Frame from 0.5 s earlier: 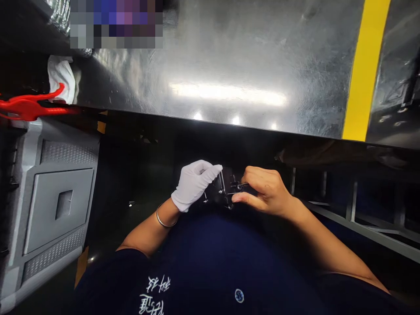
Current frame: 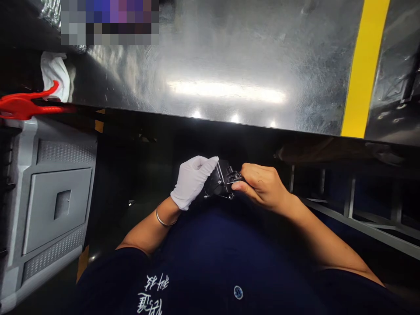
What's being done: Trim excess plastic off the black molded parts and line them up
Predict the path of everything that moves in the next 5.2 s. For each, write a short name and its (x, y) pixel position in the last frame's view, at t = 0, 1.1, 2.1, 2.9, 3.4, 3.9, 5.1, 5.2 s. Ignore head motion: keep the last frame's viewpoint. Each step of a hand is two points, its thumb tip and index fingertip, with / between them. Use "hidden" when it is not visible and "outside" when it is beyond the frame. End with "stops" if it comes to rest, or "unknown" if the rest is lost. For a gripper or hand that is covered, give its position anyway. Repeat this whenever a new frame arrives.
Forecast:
black molded plastic part: (220, 179) (215, 176) (195, 174) (221, 143) (145, 60) (137, 53) stops
black molded plastic part: hidden hidden hidden outside outside (414, 35) (228, 142) (228, 142)
slim trimming knife: (239, 178) (234, 171) (249, 170) (264, 167) (333, 140) outside (289, 114) (286, 118)
left hand: (219, 157)/(211, 171) (213, 150)/(210, 166) (197, 137)/(202, 160) (223, 156)/(224, 150) (162, 92)/(123, 60) (224, 127)/(216, 109) (216, 143)/(220, 131) (216, 143)/(220, 132)
right hand: (233, 185)/(247, 189) (239, 174)/(240, 185) (225, 184)/(231, 181) (251, 152)/(240, 161) (324, 127)/(317, 123) (415, 64)/outside (252, 105)/(256, 116) (252, 108)/(256, 119)

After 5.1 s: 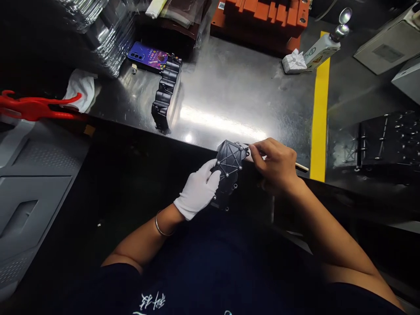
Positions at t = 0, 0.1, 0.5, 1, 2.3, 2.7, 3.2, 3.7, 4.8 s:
black molded plastic part: (228, 172) (227, 172) (228, 173) (227, 172) (228, 173) (239, 194) (202, 183) (197, 192) hidden
slim trimming knife: (276, 159) (274, 162) (271, 173) (272, 171) (267, 187) (274, 184) (241, 193) (225, 193) (252, 196)
left hand: (220, 173)/(222, 162) (220, 173)/(222, 163) (219, 172)/(221, 162) (218, 172)/(221, 162) (219, 173)/(222, 164) (220, 200)/(229, 189) (199, 193)/(203, 182) (201, 184)/(199, 176) unknown
right hand: (249, 147)/(251, 155) (250, 150)/(251, 157) (245, 168)/(248, 174) (246, 167)/(248, 172) (246, 174)/(246, 179) (249, 183)/(248, 178) (230, 191)/(226, 183) (229, 202)/(224, 190) (230, 193)/(228, 178)

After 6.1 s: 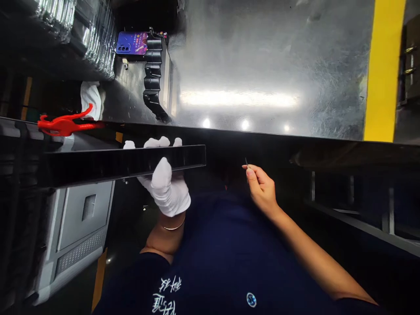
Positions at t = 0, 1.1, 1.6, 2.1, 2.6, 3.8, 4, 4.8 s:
black molded plastic part: (128, 164) (166, 167) (150, 173) (190, 162) (212, 160) (214, 197) (214, 199) (222, 187)
slim trimming knife: (248, 165) (232, 178) (252, 155) (253, 160) (245, 188) (287, 167) (287, 166) (256, 157)
left hand: (173, 156)/(145, 139) (194, 166)/(167, 143) (185, 163)/(166, 141) (202, 163)/(197, 147) (216, 157)/(215, 150) (219, 198)/(236, 187) (221, 200)/(236, 187) (229, 193)/(234, 180)
right hand: (246, 168)/(241, 165) (232, 182)/(226, 177) (248, 164)/(244, 162) (247, 166)/(241, 164) (239, 193)/(229, 189) (271, 182)/(261, 178) (272, 182)/(262, 179) (259, 159)/(249, 163)

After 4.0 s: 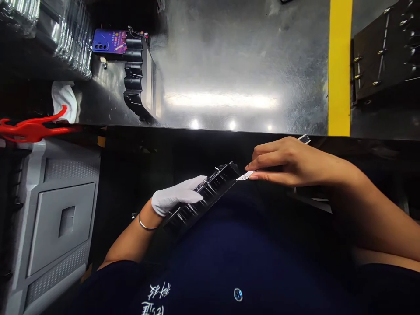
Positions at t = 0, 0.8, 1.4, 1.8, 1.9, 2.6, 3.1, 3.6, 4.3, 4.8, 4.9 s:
black molded plastic part: (201, 199) (209, 186) (208, 189) (210, 165) (213, 168) (221, 177) (219, 180) (217, 186) (214, 188) (217, 185) (219, 184)
slim trimming knife: (266, 163) (239, 156) (235, 160) (256, 163) (249, 168) (253, 177) (249, 175) (257, 185) (243, 182) (257, 184) (252, 176)
left hand: (208, 199)/(222, 185) (216, 192)/(220, 179) (215, 195)/(217, 179) (214, 179)/(201, 156) (213, 183)/(198, 155) (220, 195)/(213, 165) (210, 185)/(210, 169) (214, 193)/(222, 181) (212, 183)/(217, 171) (217, 184)/(219, 171) (218, 186)/(220, 172)
right hand: (254, 178)/(245, 176) (241, 157)/(233, 161) (235, 164)/(230, 165) (244, 166)/(238, 159) (237, 175)/(239, 166) (239, 189)/(257, 185) (248, 174)/(249, 180) (247, 192)/(269, 196) (235, 202)/(245, 183) (244, 201)/(250, 193) (234, 191)/(236, 182)

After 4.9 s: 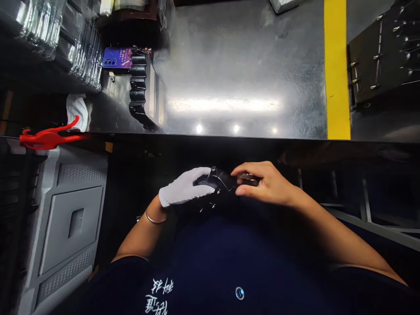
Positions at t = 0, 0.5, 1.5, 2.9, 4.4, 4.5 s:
black molded plastic part: (217, 188) (201, 167) (211, 179) (204, 179) (209, 189) (213, 194)
slim trimming knife: (248, 180) (232, 175) (242, 168) (237, 195) (264, 167) (259, 177)
left hand: (216, 190)/(219, 176) (203, 167)/(204, 163) (208, 178)/(212, 174) (208, 185)/(211, 178) (204, 178)/(216, 186) (210, 183)/(217, 193)
right hand: (230, 196)/(233, 186) (225, 172)/(224, 169) (241, 167)/(239, 169) (228, 209)/(243, 201) (240, 179)/(243, 153) (239, 190)/(235, 158)

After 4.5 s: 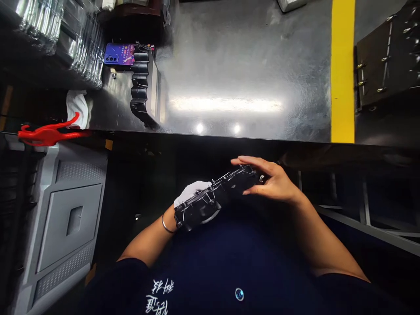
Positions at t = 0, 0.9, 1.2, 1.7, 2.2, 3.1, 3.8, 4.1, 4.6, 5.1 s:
black molded plastic part: (215, 195) (211, 174) (205, 175) (209, 179) (208, 178) (212, 185) (205, 175) (202, 172) (206, 175) (206, 177)
slim trimming knife: (262, 179) (257, 177) (293, 175) (242, 193) (238, 186) (258, 169) (251, 169) (230, 171) (236, 174) (237, 175)
left hand: (211, 184)/(219, 194) (212, 173)/(216, 165) (208, 182)/(209, 173) (213, 194)/(218, 181) (212, 186)/(216, 180) (206, 179)/(219, 171) (197, 171)/(204, 160) (201, 174)/(205, 166) (204, 177)/(206, 170) (205, 179)/(209, 168)
right hand: (242, 192)/(238, 159) (236, 173)/(235, 177) (264, 163)/(268, 164) (231, 211)/(247, 199) (230, 193)/(245, 192) (236, 175)/(248, 181) (251, 168)/(237, 179) (229, 169)/(225, 178) (235, 169)/(228, 174) (234, 178)/(226, 181)

